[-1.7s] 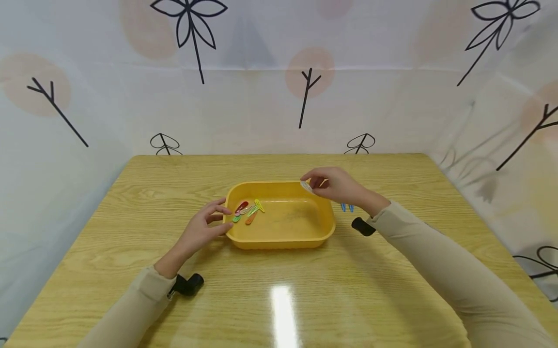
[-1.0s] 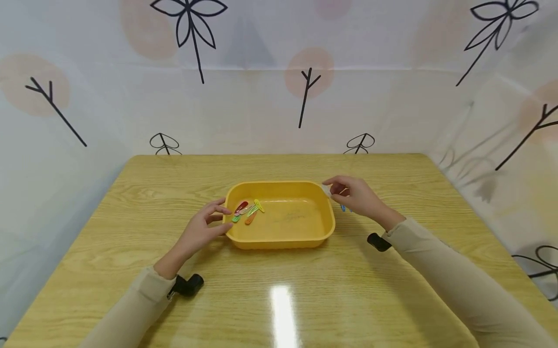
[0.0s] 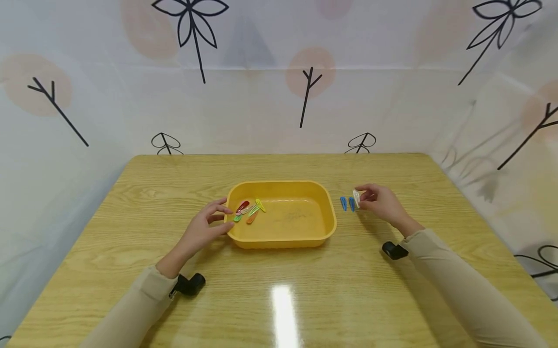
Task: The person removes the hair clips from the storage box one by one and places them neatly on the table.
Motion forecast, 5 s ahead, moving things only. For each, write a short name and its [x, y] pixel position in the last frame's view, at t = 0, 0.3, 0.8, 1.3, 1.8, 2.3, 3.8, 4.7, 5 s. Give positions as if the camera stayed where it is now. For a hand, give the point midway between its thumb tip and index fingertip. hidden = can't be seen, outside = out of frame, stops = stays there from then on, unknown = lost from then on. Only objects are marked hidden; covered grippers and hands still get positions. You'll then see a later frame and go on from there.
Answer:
right hand: [366, 197] [370, 201] [370, 203] [369, 202] [372, 195] [363, 185] [300, 180] [274, 196] [270, 201]

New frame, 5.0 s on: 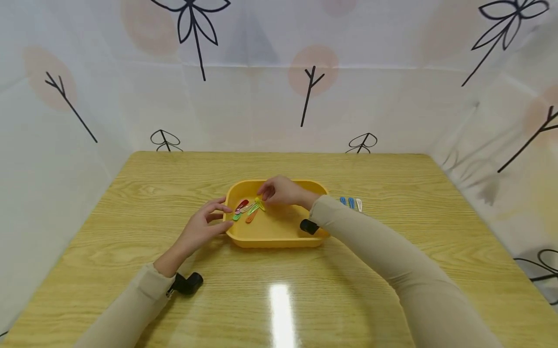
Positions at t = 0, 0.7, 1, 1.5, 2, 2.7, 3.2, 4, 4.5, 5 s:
yellow hair clip: [259, 203] [259, 202] [261, 204] [256, 199] [264, 187] [297, 181] [316, 184] [339, 191] [353, 197] [364, 200]
right hand: [270, 200] [266, 204] [270, 202] [265, 199] [271, 188] [304, 183] [324, 186] [347, 191] [361, 195] [373, 199]

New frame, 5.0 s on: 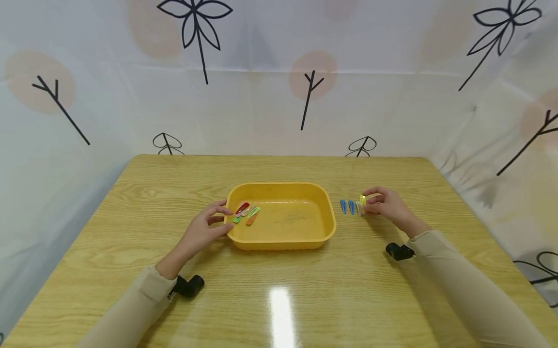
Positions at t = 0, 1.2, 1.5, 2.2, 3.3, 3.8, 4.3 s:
right hand: [372, 201] [376, 207] [376, 208] [381, 199] [360, 182] [343, 178] [326, 179]

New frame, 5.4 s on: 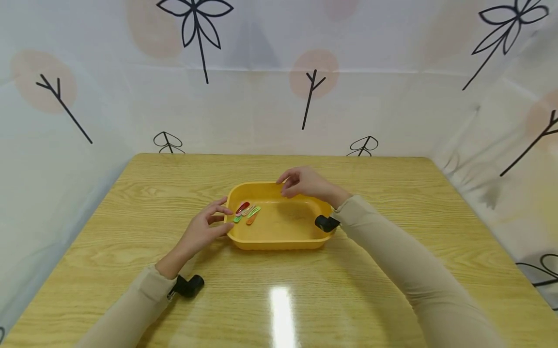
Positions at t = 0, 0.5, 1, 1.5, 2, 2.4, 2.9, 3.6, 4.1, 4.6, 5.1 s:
light green hair clip: [254, 211] [254, 211] [254, 211] [246, 212] [245, 212] [249, 210] [250, 205] [267, 205] [304, 208] [333, 207] [348, 205]
right hand: [288, 190] [274, 203] [268, 207] [254, 210] [252, 212] [258, 210] [256, 206] [271, 206] [308, 205] [341, 206] [356, 204]

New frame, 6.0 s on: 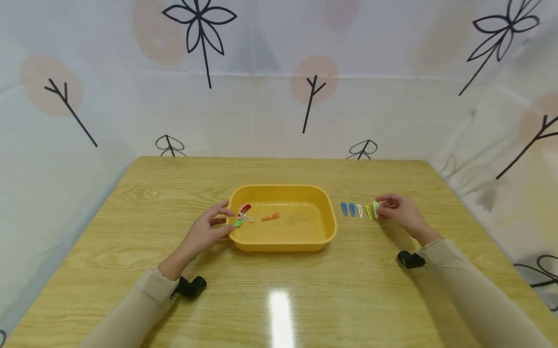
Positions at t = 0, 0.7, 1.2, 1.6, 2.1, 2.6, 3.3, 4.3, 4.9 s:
right hand: [385, 206] [384, 210] [384, 209] [384, 201] [371, 189] [353, 186] [319, 184] [285, 214] [276, 212]

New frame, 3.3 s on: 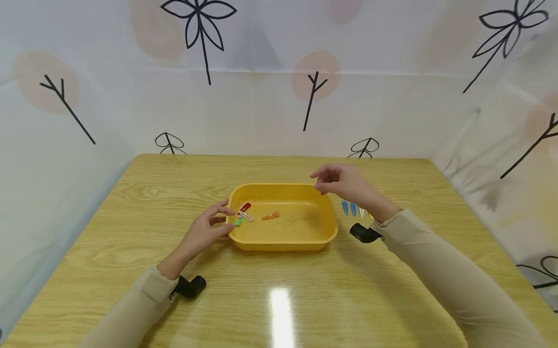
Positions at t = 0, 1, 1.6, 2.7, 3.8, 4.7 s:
orange hair clip: [271, 216] [271, 216] [267, 215] [266, 212] [271, 198] [305, 200]
right hand: [320, 183] [286, 213] [277, 211] [274, 215] [276, 197] [312, 198]

